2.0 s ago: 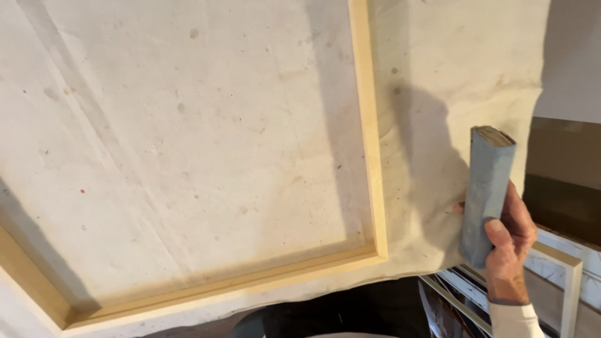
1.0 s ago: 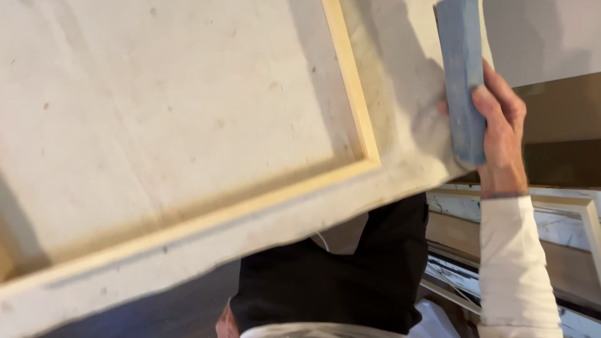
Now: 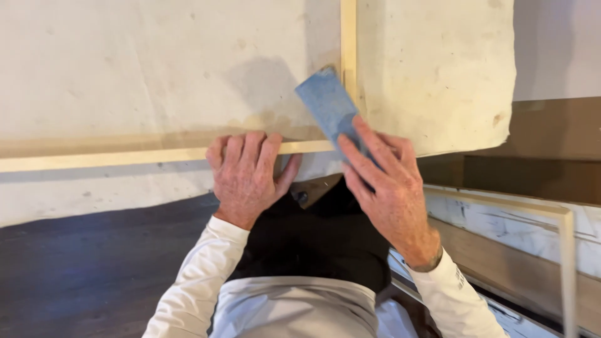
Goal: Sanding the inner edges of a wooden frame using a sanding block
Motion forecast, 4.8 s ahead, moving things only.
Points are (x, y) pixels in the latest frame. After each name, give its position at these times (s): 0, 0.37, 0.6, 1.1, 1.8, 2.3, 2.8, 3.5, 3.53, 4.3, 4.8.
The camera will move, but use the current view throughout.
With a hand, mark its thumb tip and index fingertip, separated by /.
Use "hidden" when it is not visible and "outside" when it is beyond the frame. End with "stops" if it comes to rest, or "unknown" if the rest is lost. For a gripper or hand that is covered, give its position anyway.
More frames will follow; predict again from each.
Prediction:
blue sanding block: (347, 136) (343, 154) (337, 123) (387, 143) (378, 117) (358, 157) (358, 116) (343, 139) (340, 152) (369, 140) (335, 131)
right hand: (346, 165)/(338, 145) (344, 163)/(338, 145) (347, 147)/(341, 133) (375, 155)/(372, 139) (355, 145)/(361, 122) (350, 167)/(350, 151) (352, 147)/(352, 130) (342, 156)/(340, 141) (337, 163)/(332, 152) (359, 153)/(358, 134) (335, 149)/(332, 132)

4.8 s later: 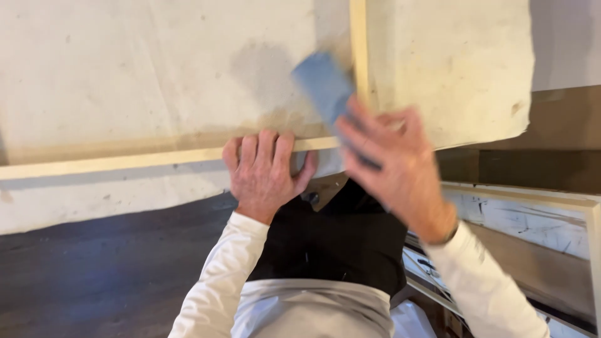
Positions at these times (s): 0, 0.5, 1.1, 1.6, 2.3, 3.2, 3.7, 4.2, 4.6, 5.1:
blue sanding block: (347, 123) (384, 135) (371, 143) (370, 96) (371, 101) (391, 136) (352, 129) (380, 137) (388, 109) (358, 157)
right hand: (348, 141)/(345, 124) (367, 147)/(372, 126) (359, 152)/(361, 134) (358, 127)/(361, 104) (362, 136)/(361, 110) (378, 148)/(379, 125) (350, 146)/(346, 132) (364, 147)/(369, 124) (366, 134)/(367, 111) (358, 167)/(355, 146)

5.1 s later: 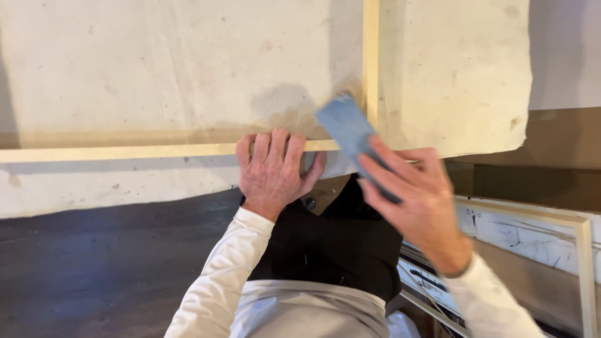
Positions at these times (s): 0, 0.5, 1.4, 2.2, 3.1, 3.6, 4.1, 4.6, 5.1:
blue sanding block: (370, 161) (396, 116) (464, 232) (453, 180) (395, 132) (375, 174) (383, 135) (384, 177) (387, 135)
left hand: (319, 147)/(296, 144) (322, 148)/(299, 144) (417, 200)/(435, 183) (415, 248)/(409, 212) (299, 151)/(285, 131) (298, 146)/(283, 131) (299, 152)/(284, 134) stops
right hand: (369, 170)/(368, 149) (375, 142)/(379, 118) (487, 223)/(446, 195) (441, 199)/(465, 167) (376, 162)/(375, 128) (371, 177)/(367, 152) (372, 158)/(369, 136) (374, 179)/(370, 159) (372, 158)/(372, 132)

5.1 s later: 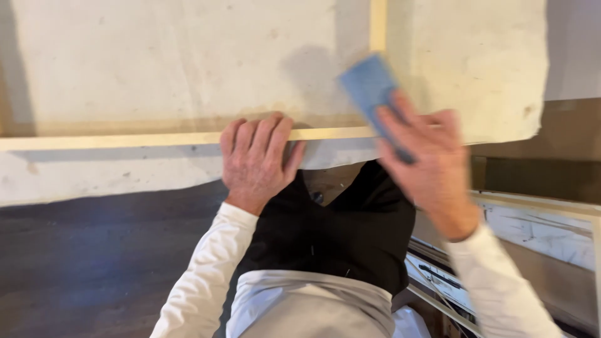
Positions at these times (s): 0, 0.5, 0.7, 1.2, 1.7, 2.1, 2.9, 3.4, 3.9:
blue sanding block: (393, 125) (396, 166) (381, 131) (405, 153) (371, 160) (444, 231) (444, 222) (451, 219) (382, 130)
left hand: (303, 141)/(287, 125) (302, 139)/(286, 123) (306, 141)/(290, 124) (304, 138)/(288, 123) (307, 134)/(290, 113) (300, 135)/(297, 126) (359, 130)/(371, 119) (363, 133)/(381, 122) (319, 129)/(303, 113)
right hand: (377, 149)/(377, 122) (388, 164)/(380, 151) (373, 152)/(372, 130) (384, 159)/(389, 135) (378, 171)/(378, 166) (445, 244)/(441, 243) (443, 232)/(450, 205) (461, 239)/(467, 203) (391, 156)/(375, 122)

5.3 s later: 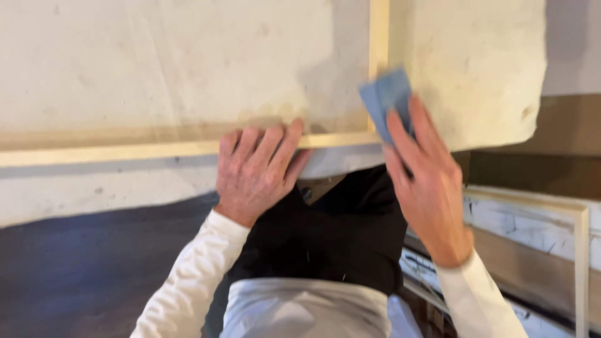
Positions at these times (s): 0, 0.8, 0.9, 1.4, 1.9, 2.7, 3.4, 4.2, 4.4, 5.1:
blue sanding block: (404, 143) (364, 158) (397, 156) (377, 124) (388, 169) (415, 131) (394, 127) (382, 163) (395, 125) (380, 133)
left hand: (313, 141)/(297, 118) (309, 147)/(293, 118) (308, 145)/(292, 119) (308, 146)/(282, 146) (308, 147)/(279, 148) (313, 144)/(286, 146) (311, 145)/(285, 145) (309, 145)/(288, 133) stops
right hand: (382, 147)/(382, 113) (364, 164)/(357, 132) (378, 161)/(379, 131) (366, 139)/(357, 108) (378, 168)/(370, 139) (387, 142)/(387, 110) (372, 138)/(369, 115) (371, 159)/(365, 140) (377, 136)/(369, 120) (384, 137)/(358, 131)

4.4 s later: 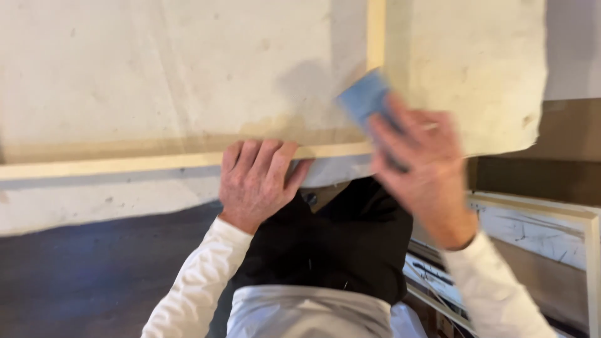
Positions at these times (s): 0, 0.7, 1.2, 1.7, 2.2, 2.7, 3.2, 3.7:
blue sanding block: (392, 141) (378, 148) (397, 180) (388, 139) (387, 185) (399, 145) (384, 182) (409, 143)
right hand: (375, 150)/(367, 136) (382, 152)/(357, 147) (379, 176)/(373, 159) (367, 152)/(362, 133) (372, 182)/(365, 163) (372, 158)/(370, 141) (375, 179)/(366, 163) (385, 155)/(382, 136)

